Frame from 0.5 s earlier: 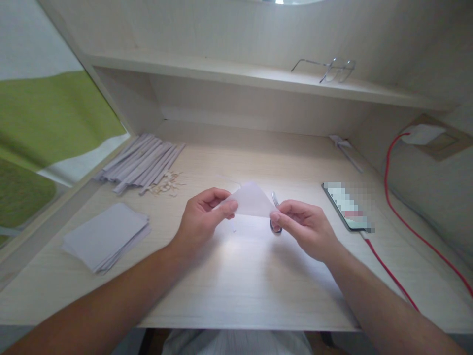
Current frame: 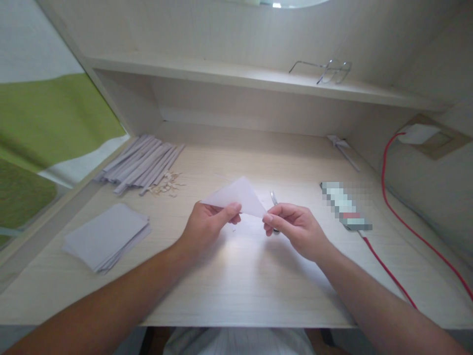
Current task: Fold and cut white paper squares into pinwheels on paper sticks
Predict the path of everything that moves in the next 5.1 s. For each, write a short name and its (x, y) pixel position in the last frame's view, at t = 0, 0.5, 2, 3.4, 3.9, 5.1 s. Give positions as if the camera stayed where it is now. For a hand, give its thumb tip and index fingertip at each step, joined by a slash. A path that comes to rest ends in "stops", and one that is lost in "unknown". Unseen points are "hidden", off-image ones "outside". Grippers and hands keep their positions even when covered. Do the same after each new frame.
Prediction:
folded white paper triangle: (238, 196) (234, 199) (212, 189) (209, 188) (210, 189) (218, 195)
black-handled scissors: (275, 209) (275, 209) (271, 206) (260, 225) stops
left hand: (242, 205)/(239, 222) (246, 210)/(240, 222) (233, 197)/(231, 212) (229, 195)/(229, 207) (229, 196)/(230, 208) (236, 202)/(234, 216)
right hand: (263, 217)/(265, 226) (263, 220)/(264, 229) (267, 219)/(275, 220) (256, 248)/(267, 241) (256, 249)/(268, 241) (255, 245)/(267, 238)

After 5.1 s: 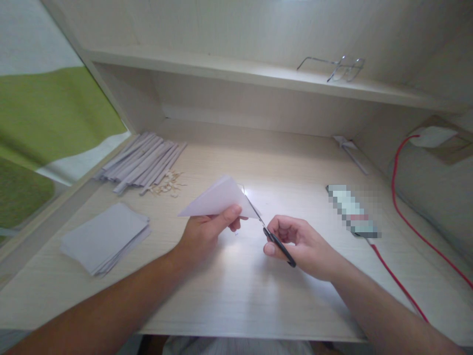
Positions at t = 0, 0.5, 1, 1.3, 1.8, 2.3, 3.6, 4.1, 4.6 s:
folded white paper triangle: (222, 198) (226, 194) (226, 195) (228, 199) (256, 235) (252, 239) (246, 244) (252, 230) (250, 224)
black-handled scissors: (267, 230) (268, 228) (269, 229) (273, 214) (289, 212) (280, 220) (276, 228) (281, 220) (284, 218)
left hand: (241, 206)/(239, 221) (234, 202)/(232, 220) (234, 202)/(232, 221) (239, 206)/(236, 218) (250, 218)/(242, 243) (244, 209)/(241, 223) (244, 208)/(241, 215) (253, 214)/(249, 230) (253, 213)/(253, 228)
right hand: (260, 253)/(272, 245) (260, 246)/(274, 244) (260, 247)/(277, 245) (264, 228)/(277, 233) (269, 239)/(280, 226) (263, 246)/(273, 234) (260, 257)/(269, 255) (263, 240)/(269, 243) (263, 238)/(268, 239)

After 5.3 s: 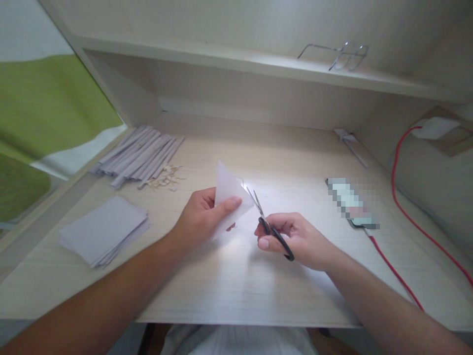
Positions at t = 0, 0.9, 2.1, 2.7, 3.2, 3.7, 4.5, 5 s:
folded white paper triangle: (231, 195) (232, 197) (237, 205) (239, 210) (240, 212) (242, 216) (234, 208) (240, 216)
left hand: (245, 199)/(236, 216) (245, 201)/(234, 215) (250, 209)/(238, 222) (255, 215)/(246, 226) (257, 217)/(252, 227) (258, 223)/(254, 232) (248, 212)/(243, 223) (255, 227)/(251, 233)
right hand: (257, 245)/(260, 244) (255, 246)/(276, 252) (254, 243)/(280, 249) (253, 242)/(276, 248) (254, 242)/(277, 248) (254, 243)/(275, 246) (255, 246)/(276, 249) (254, 252)/(274, 251)

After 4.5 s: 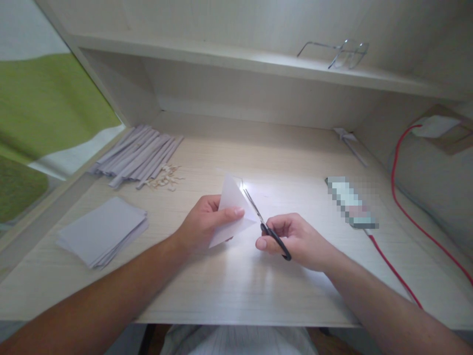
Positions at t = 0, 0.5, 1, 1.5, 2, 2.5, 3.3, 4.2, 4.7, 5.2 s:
folded white paper triangle: (232, 208) (239, 216) (241, 222) (243, 228) (241, 227) (225, 200) (237, 197) (258, 202) (259, 203) (252, 209)
black-handled scissors: (265, 225) (264, 227) (264, 227) (264, 227) (266, 221) (261, 209) (253, 195) stops
left hand: (247, 212)/(241, 223) (254, 227)/(250, 233) (256, 226)/(253, 239) (258, 230)/(255, 243) (257, 231)/(253, 243) (233, 196)/(232, 205) (250, 206)/(242, 212) (235, 210)/(243, 203) (236, 222)/(251, 204) (238, 225)/(246, 216)
right hand: (253, 246)/(275, 249) (253, 252)/(273, 251) (255, 251)/(269, 249) (254, 246)/(261, 247) (254, 236)/(272, 245) (263, 217)/(267, 215) (255, 218)/(254, 216) (270, 212)/(268, 200) (270, 213)/(269, 198) (267, 218)/(266, 194)

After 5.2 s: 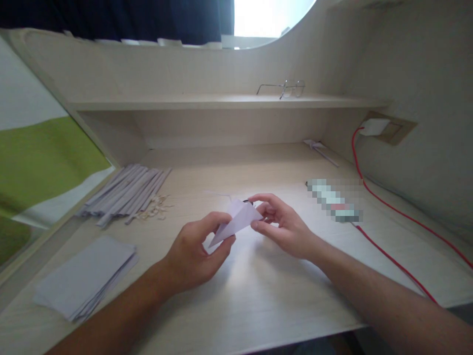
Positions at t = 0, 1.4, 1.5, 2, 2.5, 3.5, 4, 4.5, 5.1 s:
folded white paper triangle: (238, 219) (243, 289) (243, 288) (249, 296) (242, 285) (245, 284) stops
left hand: (228, 237)/(233, 226) (235, 304)/(226, 326) (237, 302)/(226, 321) (235, 315)/(243, 317) (233, 296)/(228, 314) (234, 302)/(244, 272) (234, 299)/(245, 270) stops
right hand: (254, 225)/(249, 202) (257, 282)/(268, 294) (258, 279)/(270, 294) (271, 305)/(260, 309) (255, 271)/(264, 285) stops

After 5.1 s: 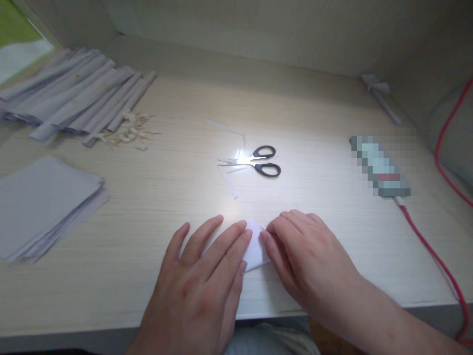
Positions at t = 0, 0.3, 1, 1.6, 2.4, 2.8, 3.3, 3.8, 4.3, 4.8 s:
folded white paper triangle: (254, 248) (254, 246) (260, 241) (248, 248) (243, 344) (242, 277) (187, 244) (190, 229) (210, 189) (255, 173)
black-handled scissors: (254, 163) (254, 163) (254, 163) (254, 163) (254, 163) (254, 163) (258, 164) (274, 180) (302, 175) (323, 169)
left hand: (239, 265)/(256, 238) (239, 262)/(256, 236) (239, 263)/(253, 237) (217, 280)/(222, 251) outside (228, 279)/(233, 275) (195, 254)/(170, 239) (207, 244)/(210, 244) (224, 218)/(206, 233) (252, 175)/(239, 204)
right hand: (265, 235)/(272, 249) (264, 233)/(271, 249) (257, 331)/(264, 263) (270, 314)/(274, 263) (282, 324)/(260, 336) (302, 284)/(267, 332) (270, 170)/(259, 164) (290, 187)/(290, 192) (297, 191)/(303, 194) (289, 202)/(304, 186)

